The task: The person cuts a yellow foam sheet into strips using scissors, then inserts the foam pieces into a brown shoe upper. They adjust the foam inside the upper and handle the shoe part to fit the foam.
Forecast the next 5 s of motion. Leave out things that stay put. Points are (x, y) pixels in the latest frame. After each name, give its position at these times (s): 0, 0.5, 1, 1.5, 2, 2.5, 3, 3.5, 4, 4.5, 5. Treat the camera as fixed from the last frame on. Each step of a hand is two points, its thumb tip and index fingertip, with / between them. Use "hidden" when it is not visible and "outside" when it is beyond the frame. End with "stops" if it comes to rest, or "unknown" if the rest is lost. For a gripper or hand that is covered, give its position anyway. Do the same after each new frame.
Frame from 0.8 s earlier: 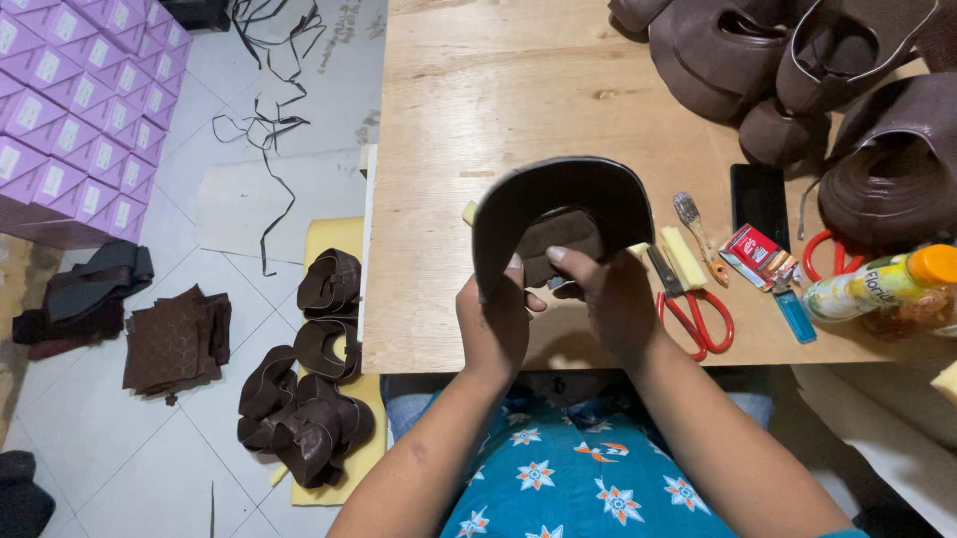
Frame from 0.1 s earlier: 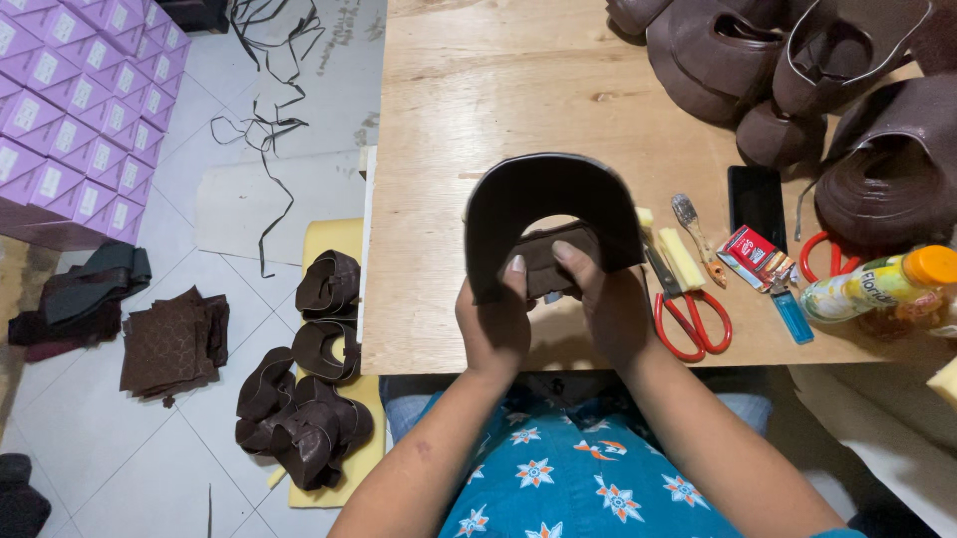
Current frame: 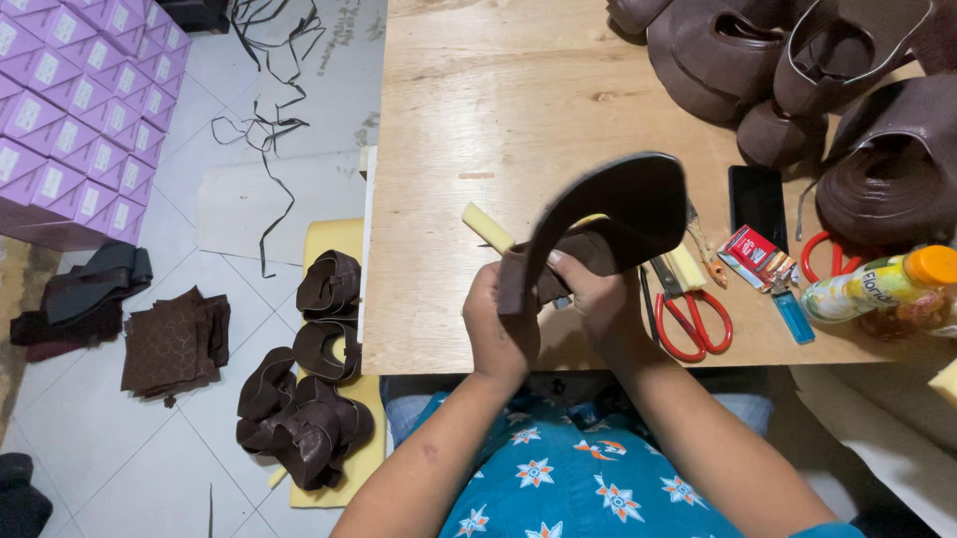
brown leather shoe upper: (598, 224) (536, 254) (639, 312) (679, 289) (663, 348) (669, 359) (664, 269) (679, 309) (660, 356) (628, 355) (657, 329)
left hand: (528, 271)/(526, 269) (525, 263)/(521, 250) (534, 268)/(533, 271) (548, 268)/(529, 299) (544, 274)/(548, 296) (538, 282)/(542, 280) (563, 311)/(564, 301) (560, 304)/(555, 298) (544, 274)/(546, 275) (543, 272)/(546, 270) (557, 315)/(559, 300)
right hand: (554, 256)/(542, 256) (545, 282)/(543, 254) (570, 276)/(552, 258) (561, 288)/(553, 281) (573, 283)/(566, 271) (565, 297)/(554, 299) (592, 260)/(576, 262) (598, 280)/(591, 278) (553, 325)/(543, 291) (574, 362)/(565, 323) (578, 297)/(574, 291)

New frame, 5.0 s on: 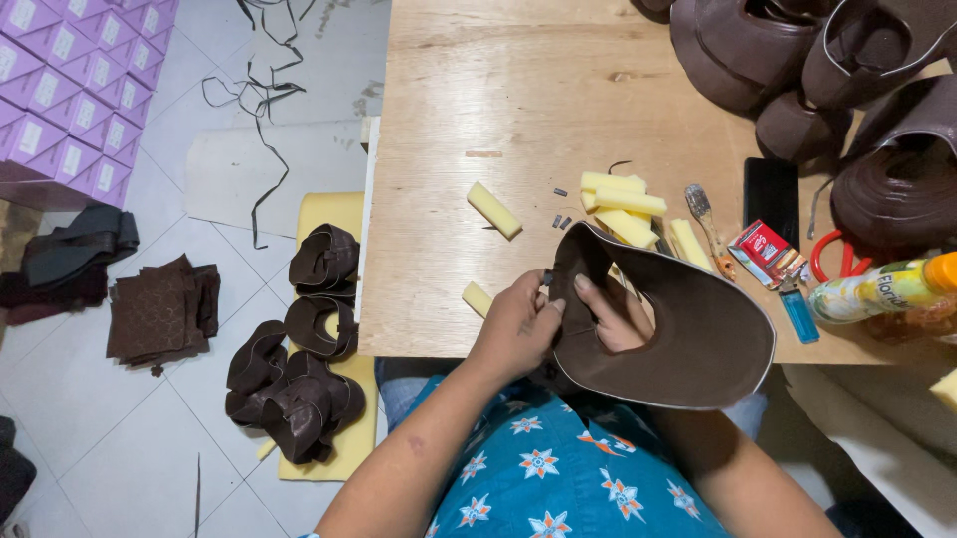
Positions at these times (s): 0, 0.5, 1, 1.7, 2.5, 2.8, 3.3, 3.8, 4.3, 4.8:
brown leather shoe upper: (661, 321) (681, 291) (518, 234) (504, 233) (527, 245) (520, 237) (510, 246) stops
red-handled scissors: (680, 290) (680, 290) (680, 290) (683, 293) (658, 291) (656, 316) (620, 338) (614, 339) stops
left hand: (560, 302)/(562, 287) (529, 256)/(561, 283) (488, 242)/(504, 207) (508, 266)/(491, 205) (522, 261)/(525, 211) (539, 280)/(531, 221) (536, 263)/(517, 220) (539, 265)/(520, 222) (541, 270)/(529, 228) (543, 274)/(535, 228)
right hand: (582, 285)/(578, 279) (563, 318)/(549, 334) (609, 275)/(594, 282) (673, 315)/(699, 301) (640, 337)/(640, 310) (632, 335)/(612, 317) (608, 358)/(590, 354) (604, 364)/(591, 356) (599, 368)/(583, 358) (601, 367)/(582, 366)

